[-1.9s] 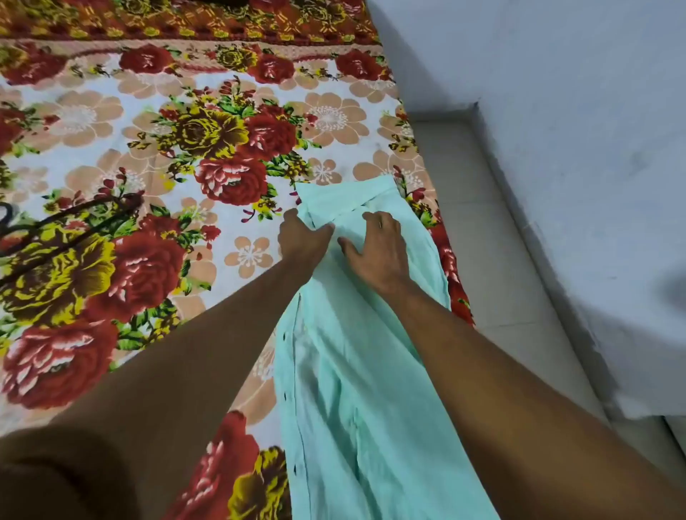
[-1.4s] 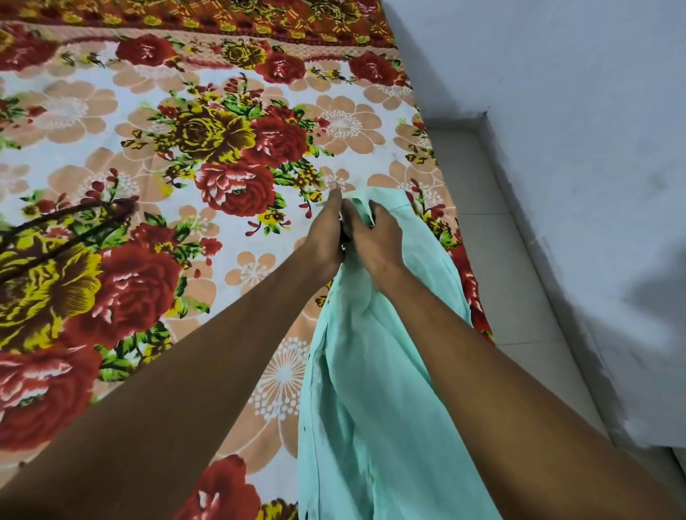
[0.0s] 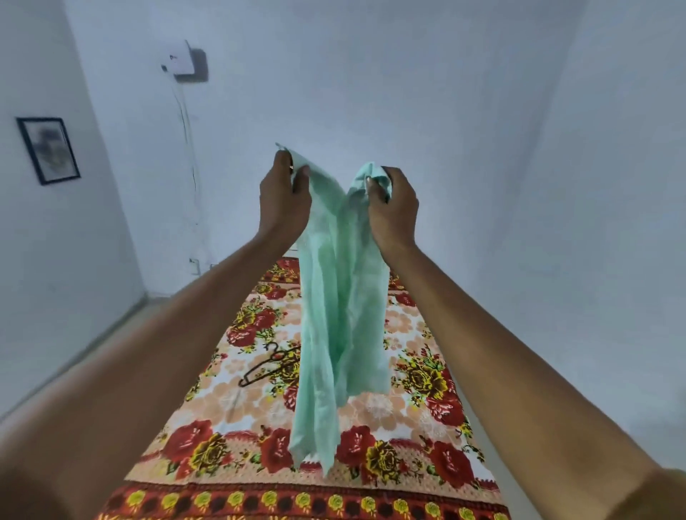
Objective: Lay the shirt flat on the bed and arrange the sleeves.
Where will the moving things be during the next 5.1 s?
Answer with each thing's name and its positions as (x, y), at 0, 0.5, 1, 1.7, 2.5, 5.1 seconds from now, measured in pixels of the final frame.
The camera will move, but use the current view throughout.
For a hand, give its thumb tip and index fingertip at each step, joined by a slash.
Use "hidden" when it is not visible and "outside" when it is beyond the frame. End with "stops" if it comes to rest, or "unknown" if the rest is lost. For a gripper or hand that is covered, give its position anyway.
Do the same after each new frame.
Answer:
mint green shirt: (339, 300) (283, 378) (321, 390) (330, 421) (318, 445) (309, 452)
left hand: (300, 169)/(298, 177) (247, 244)/(252, 250) (304, 280)/(301, 291) (321, 349)/(322, 335) (305, 399)/(312, 397) (231, 414)/(226, 415)
right hand: (373, 182)/(373, 175) (342, 241)/(344, 230) (355, 272)/(352, 260) (345, 343)/(345, 328) (313, 406)/(321, 398) (277, 425)/(283, 409)

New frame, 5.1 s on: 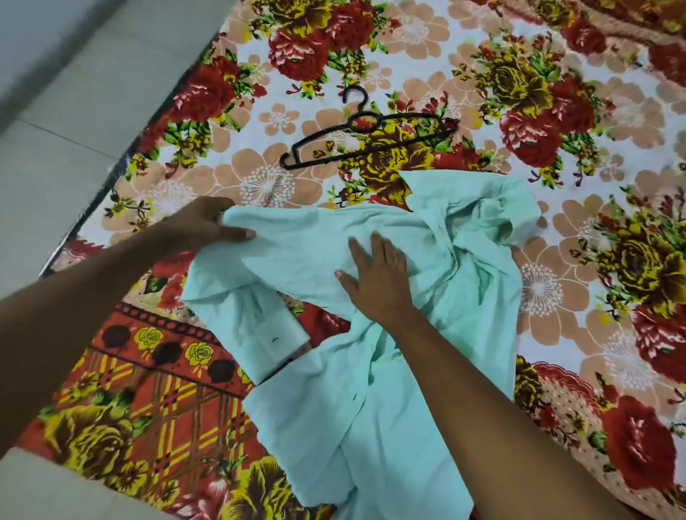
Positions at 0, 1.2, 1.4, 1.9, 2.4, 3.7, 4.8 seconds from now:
mint green shirt: (391, 348) (392, 329) (393, 335) (386, 337) (384, 338) (378, 343) (381, 354)
left hand: (252, 235)/(243, 230) (150, 302)/(128, 309) (149, 332)/(138, 322) (135, 329)/(103, 344) (122, 338)/(123, 365) (89, 362)/(116, 357) (100, 371)/(94, 376)
right hand: (341, 271)/(357, 240) (221, 307)/(233, 260) (220, 306)/(233, 258) (206, 315)/(210, 274) (178, 333)/(191, 299) (207, 340)/(198, 310) (138, 380)/(160, 357)

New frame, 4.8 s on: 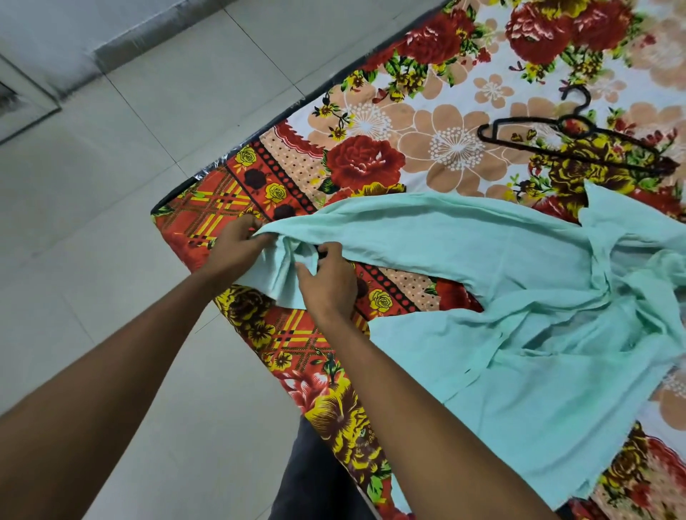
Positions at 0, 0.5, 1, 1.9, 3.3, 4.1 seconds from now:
mint green shirt: (536, 343) (533, 350) (540, 351) (540, 351) (563, 374) (540, 390)
left hand: (274, 237)/(270, 239) (299, 268)/(293, 242) (299, 291)/(300, 231) (661, 321)/(664, 291) (655, 363)/(640, 345) (622, 376)/(610, 366)
right hand: (300, 260)/(321, 250) (330, 297)/(339, 280) (335, 286)/(349, 275) (657, 340)/(670, 330) (662, 388)/(666, 394) outside/(671, 440)

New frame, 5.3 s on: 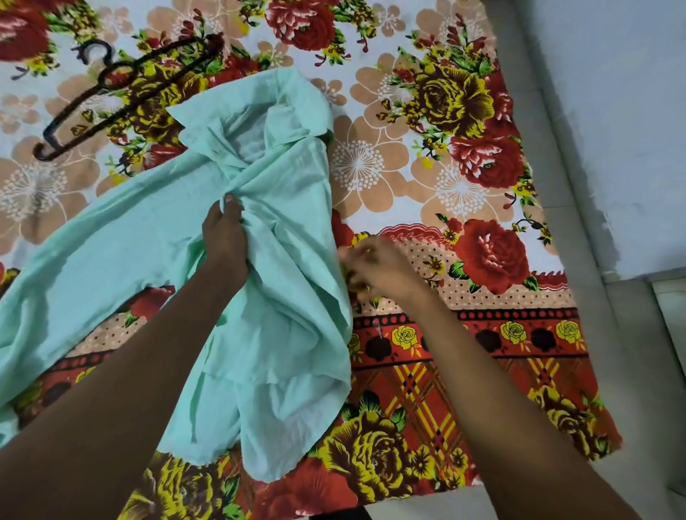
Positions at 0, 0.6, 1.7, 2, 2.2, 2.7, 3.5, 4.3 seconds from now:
mint green shirt: (252, 279) (265, 259) (276, 249) (282, 252) (284, 251) (297, 247) (317, 247) (301, 256)
left hand: (232, 196)/(248, 200) (346, 239)/(309, 203) (386, 327)/(392, 293) (400, 360)/(409, 328) (410, 329)/(419, 299) (426, 330)/(454, 291) (448, 279)/(442, 271) (370, 257)/(377, 228)
right hand: (338, 253)/(353, 251) (414, 233)/(439, 209) (441, 273)/(443, 272) (484, 279)/(495, 261) (482, 337)/(486, 321) (517, 340)/(528, 320) (546, 389)/(565, 384) (446, 294)/(447, 293)

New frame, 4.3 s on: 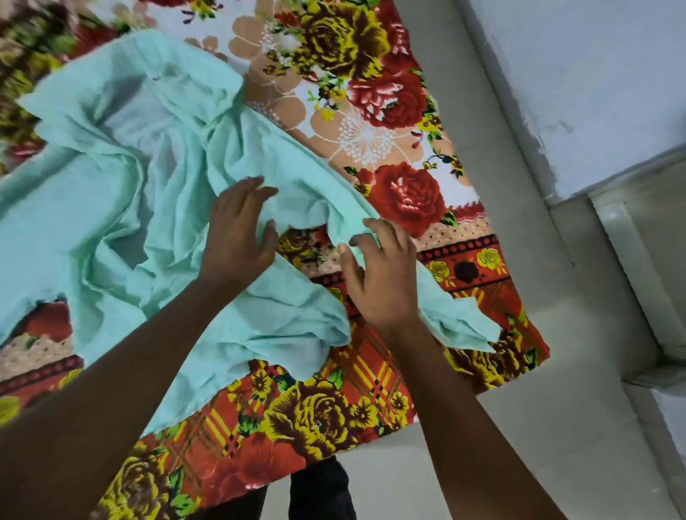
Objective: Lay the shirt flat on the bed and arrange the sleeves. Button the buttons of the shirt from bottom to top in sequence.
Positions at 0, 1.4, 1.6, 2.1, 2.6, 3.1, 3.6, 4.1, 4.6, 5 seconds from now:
mint green shirt: (184, 236) (158, 240) (156, 243) (163, 246) (158, 269) (155, 289) (163, 300) (171, 285) (119, 308) (146, 294)
left hand: (269, 223)/(269, 191) (164, 301)/(174, 323) (177, 288)/(182, 301) (204, 300)/(195, 305) (230, 344)/(223, 344) (236, 375)/(225, 374) (211, 414)/(212, 409) (136, 406)/(140, 406) (136, 414)/(117, 423) (156, 398)/(160, 410)
right hand: (349, 245)/(356, 244) (217, 93)/(200, 95) (189, 120)/(161, 114) (171, 155)/(176, 160) (160, 176)/(163, 176) (209, 335)/(209, 325) (224, 322)/(228, 310) (288, 319)/(287, 306) (111, 331)/(126, 319) (76, 299)/(117, 300)

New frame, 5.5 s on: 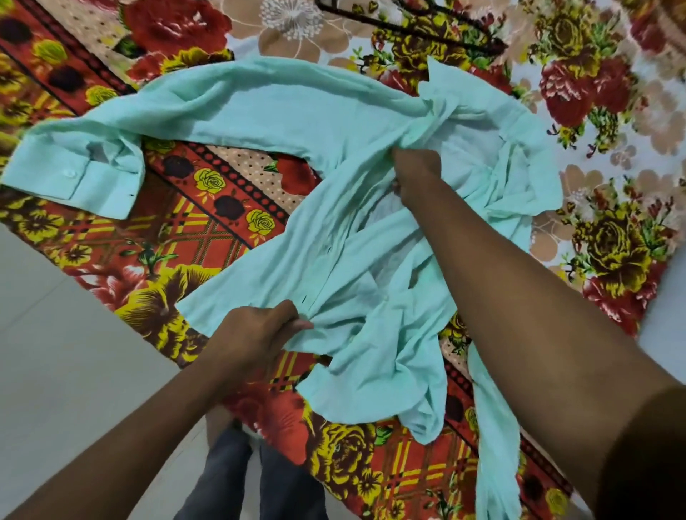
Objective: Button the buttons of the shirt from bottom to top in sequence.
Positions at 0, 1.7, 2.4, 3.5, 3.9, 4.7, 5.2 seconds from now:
mint green shirt: (381, 236) (393, 234) (390, 242) (394, 246) (395, 248) (392, 257) (396, 259)
left hand: (309, 323)/(291, 324) (302, 318)/(290, 325) (299, 315)/(288, 324) (323, 343)/(295, 350) (303, 323)/(305, 313) (329, 346)/(330, 343) (327, 349)/(327, 349)
right hand: (388, 149)/(394, 158) (481, 110)/(471, 122) (443, 176)/(448, 169) (351, 342)/(349, 341) (351, 345)/(349, 342) (342, 356)/(340, 354) (342, 355)/(334, 352)

